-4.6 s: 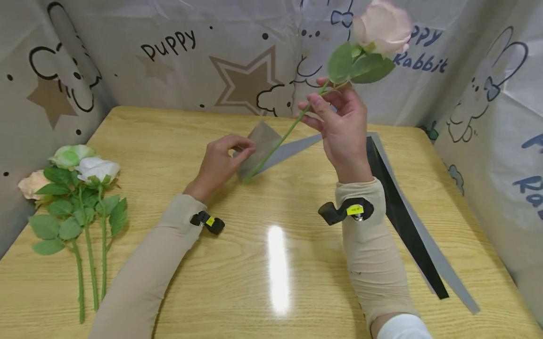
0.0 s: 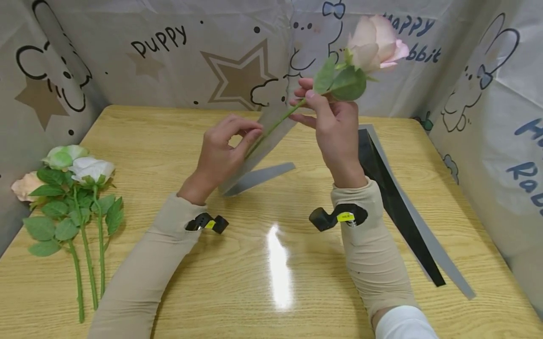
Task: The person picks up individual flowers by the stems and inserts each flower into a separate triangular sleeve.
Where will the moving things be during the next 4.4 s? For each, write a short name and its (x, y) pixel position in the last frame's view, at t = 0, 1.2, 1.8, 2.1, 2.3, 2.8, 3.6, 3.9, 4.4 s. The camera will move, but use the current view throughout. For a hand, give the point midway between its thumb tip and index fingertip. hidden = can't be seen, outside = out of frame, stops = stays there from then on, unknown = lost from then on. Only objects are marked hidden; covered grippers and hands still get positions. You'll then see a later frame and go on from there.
pale pink rose: (320, 91) (310, 101) (295, 109) (286, 116) (281, 120) (268, 130) (267, 140) (261, 141) (256, 140)
grey triangular sleeve: (243, 169) (247, 172) (248, 171) (248, 170) (245, 170) (192, 166) (199, 173) (196, 176) (192, 172)
right hand: (295, 91) (314, 89) (303, 90) (293, 96) (294, 94) (281, 113) (294, 102) (283, 112) (290, 111)

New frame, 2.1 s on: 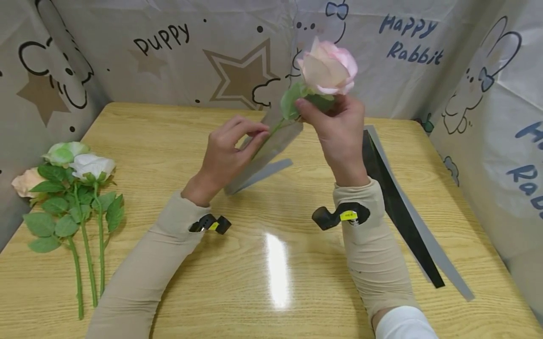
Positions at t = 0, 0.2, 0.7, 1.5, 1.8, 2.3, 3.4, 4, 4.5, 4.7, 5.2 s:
pale pink rose: (288, 116) (284, 119) (270, 129) (270, 139) (264, 140) (259, 139) (258, 145) (257, 144) (249, 135) (249, 130) (280, 117)
grey triangular sleeve: (249, 169) (247, 169) (194, 164) (202, 171) (198, 174) (194, 170) (200, 165) (198, 165) (189, 164) (188, 165) (211, 158)
left hand: (262, 135) (261, 134) (257, 128) (259, 130) (258, 129) (254, 125) (264, 134) (259, 130) (249, 118) (247, 111) (275, 92)
right hand: (296, 95) (297, 93) (284, 112) (297, 102) (286, 111) (293, 111) (286, 133) (286, 122) (295, 120) (265, 131) (284, 95)

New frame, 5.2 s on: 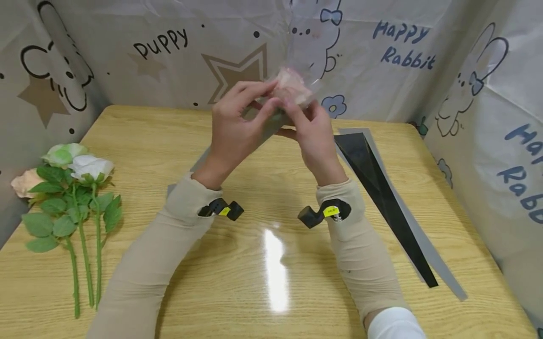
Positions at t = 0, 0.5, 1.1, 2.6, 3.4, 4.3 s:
pale pink rose: (273, 119) (293, 116) (276, 136) (275, 165) stops
grey triangular sleeve: (206, 157) (257, 173) (269, 189) (275, 208) stops
black triangular sleeve: (387, 201) (387, 201) (387, 201) (387, 201) (350, 162) (364, 168)
left hand: (270, 95) (272, 114) (262, 140) (254, 138) (245, 131) (246, 132)
right hand: (279, 98) (303, 87) (281, 115) (278, 150) (344, 142) (362, 149)

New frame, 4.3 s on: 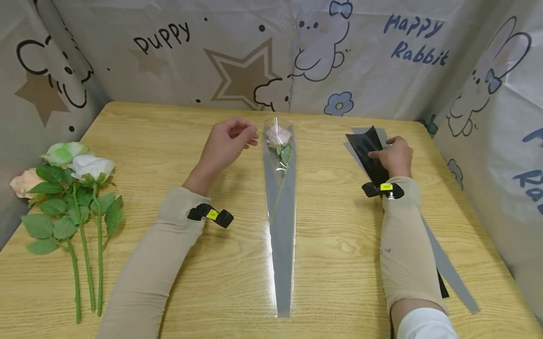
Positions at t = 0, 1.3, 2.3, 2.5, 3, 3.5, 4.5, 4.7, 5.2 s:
black triangular sleeve: (376, 172) (365, 175) (347, 192) (342, 202) (337, 208) (337, 209) (341, 211) (345, 212) (350, 208)
left hand: (250, 131) (263, 130) (277, 130) (281, 134) (289, 144) (293, 150) (297, 154) (294, 151) (292, 151)
right hand: (370, 148) (337, 123) (303, 146) (300, 148) (304, 136) (302, 155) (311, 157) (317, 149) (317, 143)

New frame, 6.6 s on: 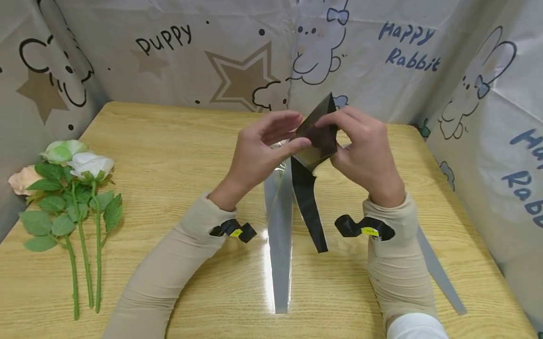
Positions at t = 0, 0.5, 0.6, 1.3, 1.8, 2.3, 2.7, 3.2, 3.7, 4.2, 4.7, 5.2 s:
black triangular sleeve: (304, 184) (315, 184) (317, 183) (330, 185) (332, 177) (330, 176) (333, 179) (336, 193) (308, 154) (319, 154) (313, 157) (314, 156)
left hand: (295, 132) (300, 138) (300, 138) (298, 135) (290, 132) (291, 134) (288, 135) (288, 135) (286, 133) (282, 131) (294, 147) (285, 141)
right hand: (314, 131) (306, 137) (309, 136) (336, 113) (313, 132) (312, 136) (315, 145) (290, 137) (296, 138) (314, 146) (311, 149) (311, 149)

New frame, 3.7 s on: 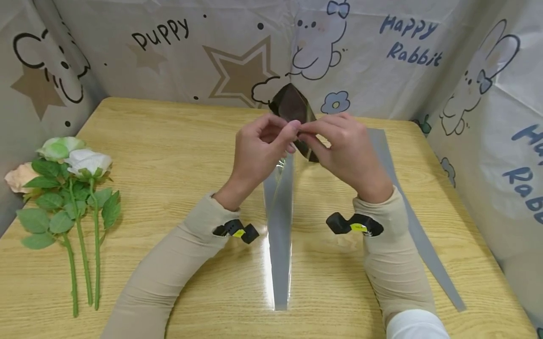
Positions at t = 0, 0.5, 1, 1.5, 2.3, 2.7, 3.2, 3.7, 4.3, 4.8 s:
black triangular sleeve: (307, 151) (319, 151) (313, 154) (313, 153) (307, 160) (308, 156) (305, 161) (306, 161) (309, 162) (303, 168)
left hand: (285, 130) (281, 128) (293, 144) (284, 138) (288, 151) (288, 151) (290, 147) (291, 146) (291, 157) (290, 157)
right hand: (296, 135) (314, 143) (311, 146) (311, 146) (301, 149) (305, 145) (301, 152) (300, 150) (304, 159) (293, 165)

